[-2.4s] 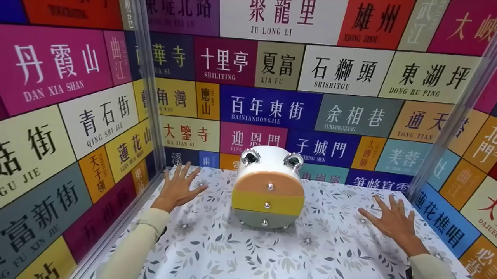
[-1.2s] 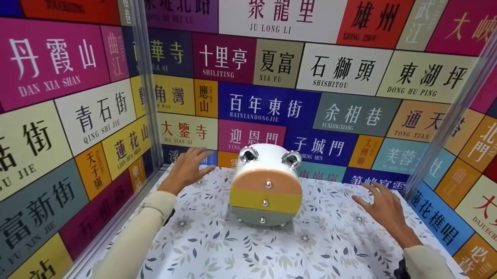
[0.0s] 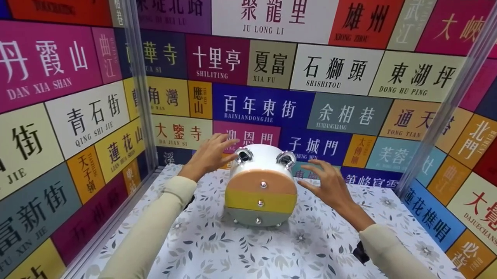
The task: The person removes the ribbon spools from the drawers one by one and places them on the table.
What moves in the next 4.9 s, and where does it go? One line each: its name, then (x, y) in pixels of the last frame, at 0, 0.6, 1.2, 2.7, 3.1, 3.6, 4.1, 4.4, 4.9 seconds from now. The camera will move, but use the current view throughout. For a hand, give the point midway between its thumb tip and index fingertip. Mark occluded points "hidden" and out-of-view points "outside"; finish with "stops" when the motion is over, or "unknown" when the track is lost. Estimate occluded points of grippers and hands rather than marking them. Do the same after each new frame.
orange drawer: (262, 184) (262, 184) (262, 184) (256, 191) (257, 197) (257, 207) (257, 207) (261, 208) (261, 208)
right hand: (305, 171) (287, 175) (273, 180) (266, 190) (265, 198) (265, 210) (268, 204) (274, 186) (274, 191)

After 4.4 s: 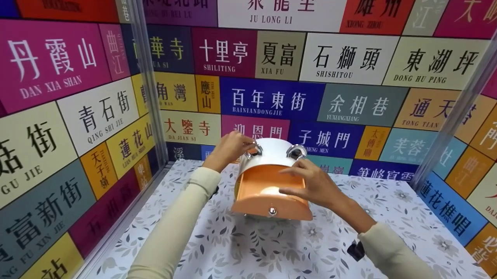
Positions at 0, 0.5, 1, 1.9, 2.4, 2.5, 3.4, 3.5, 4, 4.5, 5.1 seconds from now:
cream ribbon spool: (271, 192) (271, 192) (268, 191) (271, 190) (274, 185) (277, 183) (337, 182) (344, 184) (363, 208) (363, 219) (364, 220)
right hand: (285, 180) (285, 185) (279, 185) (283, 187) (279, 184) (282, 182) (341, 182) (349, 184) (369, 206) (369, 215) (371, 212)

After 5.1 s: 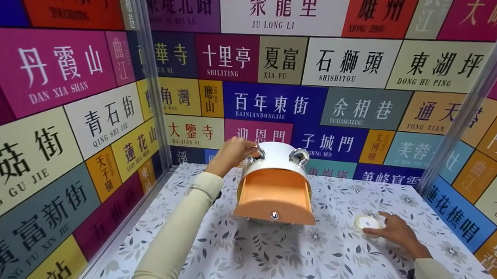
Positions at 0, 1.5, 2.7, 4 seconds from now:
orange drawer: (275, 206) (271, 206) (270, 200) (270, 183)
right hand: (376, 217) (281, 207) (276, 207) (279, 180)

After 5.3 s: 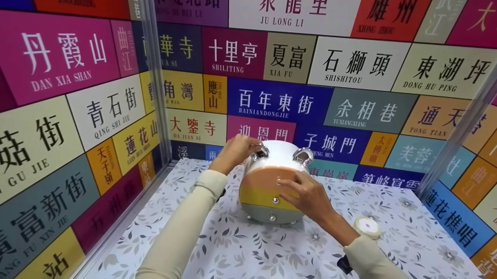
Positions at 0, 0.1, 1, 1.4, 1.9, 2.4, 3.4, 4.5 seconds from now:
yellow drawer: (271, 199) (271, 199) (270, 199) (271, 199) (273, 200) (275, 202) (277, 207) (277, 214)
right hand: (283, 184) (282, 189) (280, 197) (279, 197) (281, 200) (280, 204) (282, 211) (281, 220)

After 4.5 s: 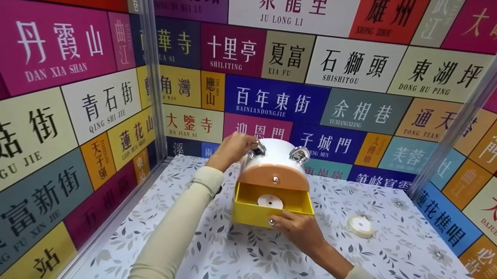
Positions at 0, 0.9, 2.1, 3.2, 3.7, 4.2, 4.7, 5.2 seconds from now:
green ribbon spool: (270, 202) (270, 202) (270, 202) (270, 202) (261, 206) (270, 205) (291, 194) (343, 191)
right hand: (276, 217) (273, 221) (275, 226) (277, 203) (273, 206) (279, 205) (299, 192) (347, 187)

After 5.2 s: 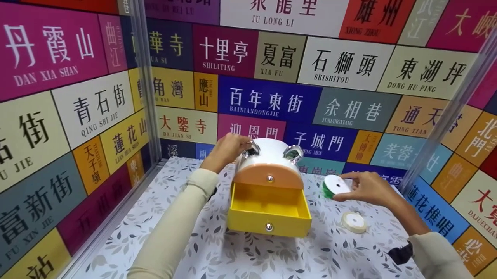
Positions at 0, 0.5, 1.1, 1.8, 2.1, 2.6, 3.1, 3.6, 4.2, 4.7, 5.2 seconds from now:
green ribbon spool: (335, 188) (361, 210) (364, 237) (365, 242) stops
right hand: (340, 184) (366, 206) (371, 234) (371, 238) (372, 237) (371, 225) (361, 212) (351, 204) (334, 199) (317, 199) (306, 202)

